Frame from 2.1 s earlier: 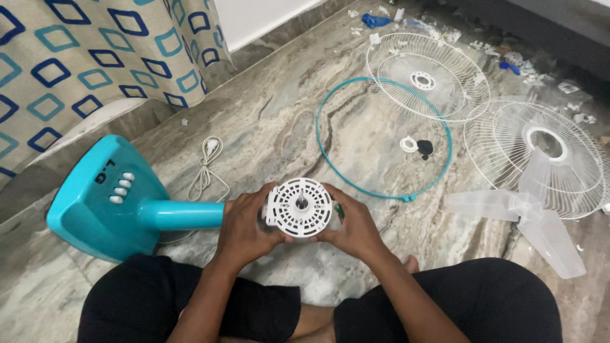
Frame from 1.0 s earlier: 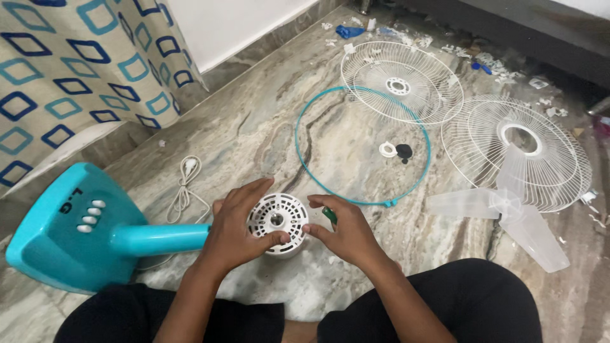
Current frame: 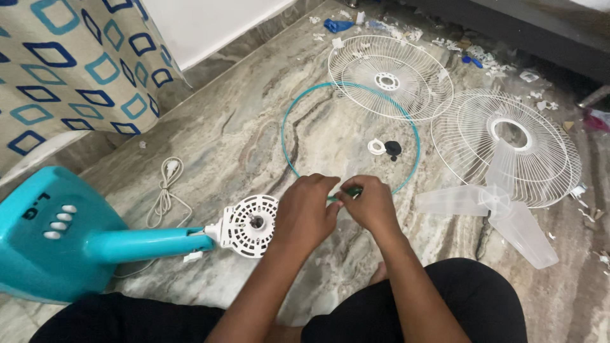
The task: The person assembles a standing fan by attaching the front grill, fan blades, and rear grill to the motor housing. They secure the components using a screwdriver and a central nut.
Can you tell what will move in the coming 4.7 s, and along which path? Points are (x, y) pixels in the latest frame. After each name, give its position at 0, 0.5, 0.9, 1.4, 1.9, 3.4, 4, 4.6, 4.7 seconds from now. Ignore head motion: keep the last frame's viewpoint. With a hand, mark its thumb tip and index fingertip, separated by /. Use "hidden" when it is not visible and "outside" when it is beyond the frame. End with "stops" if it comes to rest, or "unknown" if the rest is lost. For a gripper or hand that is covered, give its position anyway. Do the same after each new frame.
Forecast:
white plastic lock nut: (376, 147) (376, 147) (376, 147) (374, 144) (354, 165) (346, 174) stops
left hand: (339, 206)/(336, 180) (339, 232)/(320, 200) (344, 226)/(332, 197) (343, 218)/(331, 187) (344, 214)/(334, 184) (345, 172)/(335, 152) (333, 127)/(319, 116) (332, 132)/(316, 120) (332, 132)/(317, 121)
right hand: (339, 195)/(344, 190) (349, 190)/(356, 187) (344, 186)/(347, 187) (363, 170)/(370, 148) (352, 174)/(354, 164) (364, 139)/(361, 129) (387, 156)/(388, 152) (383, 138)/(405, 105) (381, 139)/(401, 107)

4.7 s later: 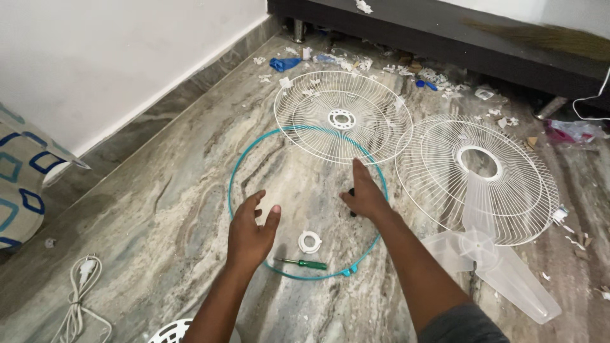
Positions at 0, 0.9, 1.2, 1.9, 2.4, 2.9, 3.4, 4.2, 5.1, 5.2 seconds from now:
white wire rear grill with perforated hub: (341, 119) (322, 124) (288, 110) (193, 188) (201, 236) (213, 294) (221, 312) (227, 314) (224, 313) (222, 312)
left hand: (279, 206)/(261, 191) (273, 197)/(252, 187) (187, 175)/(176, 186) outside outside outside outside outside outside outside
right hand: (341, 193)/(355, 157) (323, 174)/(324, 180) (313, 190)/(314, 190) (323, 315)/(316, 287) (327, 315)/(327, 242) (342, 291)/(319, 248) (337, 263)/(316, 264) (325, 267)/(316, 263) (321, 263)/(310, 261) (320, 262)/(309, 259)

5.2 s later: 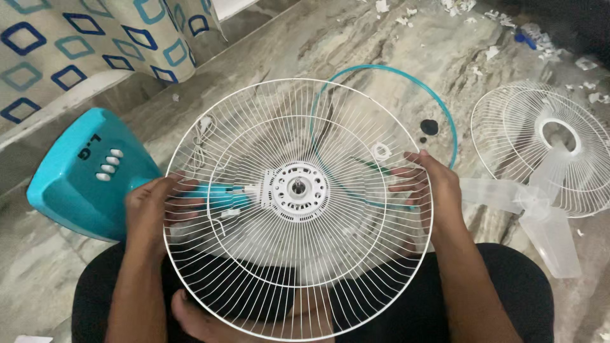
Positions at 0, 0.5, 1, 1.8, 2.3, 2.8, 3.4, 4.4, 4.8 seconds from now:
left hand: (171, 178)/(185, 177) (164, 184)/(178, 184) (157, 190)/(173, 184) (158, 182)/(175, 177) (158, 183)/(175, 179) (162, 180)/(176, 178) (160, 175)/(175, 174) (158, 174)/(172, 174) (229, 188)/(218, 162)
right hand: (424, 154)/(404, 156) (424, 161)/(402, 163) (424, 169)/(408, 161) (425, 170)/(409, 165) (425, 172)/(412, 163) (426, 172)/(412, 165) (425, 178)/(414, 172) (422, 188)/(414, 179) (377, 186)/(395, 159)

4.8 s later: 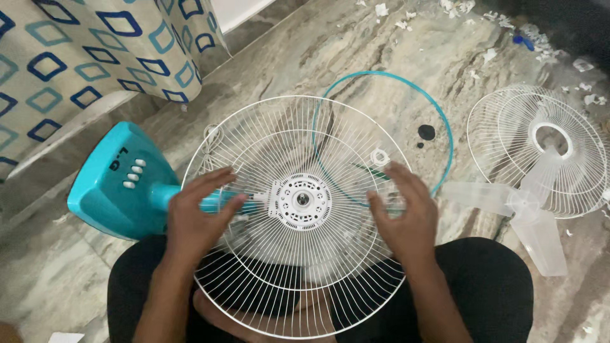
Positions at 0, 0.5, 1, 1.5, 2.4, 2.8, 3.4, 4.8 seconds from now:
left hand: (243, 201)/(232, 178) (290, 225)/(288, 199) (286, 212)/(287, 197) (282, 205)/(282, 200) (299, 212)/(301, 197) (298, 209)/(300, 199) (294, 207)/(299, 200) (307, 210)/(306, 198)
right hand: (371, 195)/(386, 171) (296, 250)/(313, 196) (297, 245)/(312, 195) (298, 247)/(312, 198) (306, 234)/(313, 196) (310, 210)/(309, 200) (311, 208)/(310, 204) (392, 140)/(390, 134)

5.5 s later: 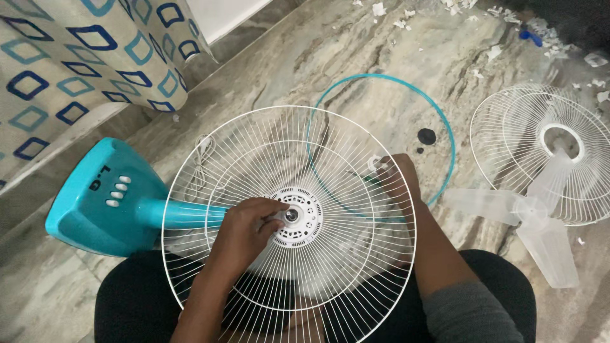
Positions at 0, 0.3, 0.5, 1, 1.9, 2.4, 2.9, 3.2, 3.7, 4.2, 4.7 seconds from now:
white plastic lock nut: (376, 164) (377, 166) (376, 172) (428, 127) (290, 219) stops
left hand: (283, 227)/(287, 207) (282, 227)/(286, 206) (282, 227)/(286, 206) (271, 215)/(272, 193) (286, 240)/(287, 199) (290, 242)/(290, 202) (290, 240)/(288, 207) (286, 235)/(287, 208) (282, 229)/(283, 207) (294, 239)/(288, 204) (292, 234)/(290, 201)
right hand: (377, 164)/(383, 160) (372, 168)/(373, 170) (372, 171)/(376, 168) (425, 129)/(438, 128) (292, 234)/(292, 204) (298, 230)/(295, 207) (300, 232)/(298, 211) (302, 233)/(303, 215) (300, 235)/(301, 204) (303, 229)/(302, 213) (307, 229)/(305, 214)

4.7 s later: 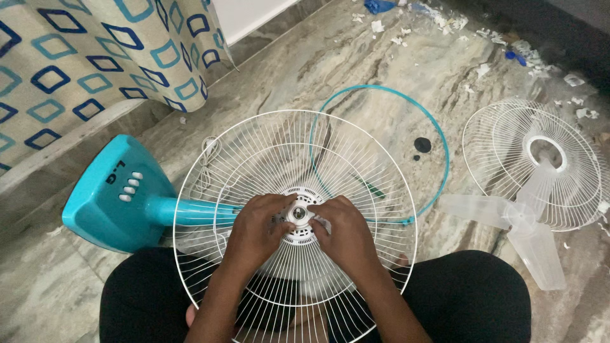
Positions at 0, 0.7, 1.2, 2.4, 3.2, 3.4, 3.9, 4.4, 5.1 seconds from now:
left hand: (297, 229)/(296, 198) (281, 214)/(280, 188) (295, 239)/(293, 185) (290, 232)/(283, 189) (282, 225)/(282, 190) (275, 232)/(289, 196) (287, 228)/(286, 188) (297, 239)/(289, 186) (296, 245)/(293, 192)
right hand: (311, 225)/(309, 211) (303, 228)/(301, 192) (300, 228)/(303, 204) (314, 222)/(307, 197) (310, 223)/(305, 200) (309, 221)/(306, 201) (320, 224)/(308, 194) stops

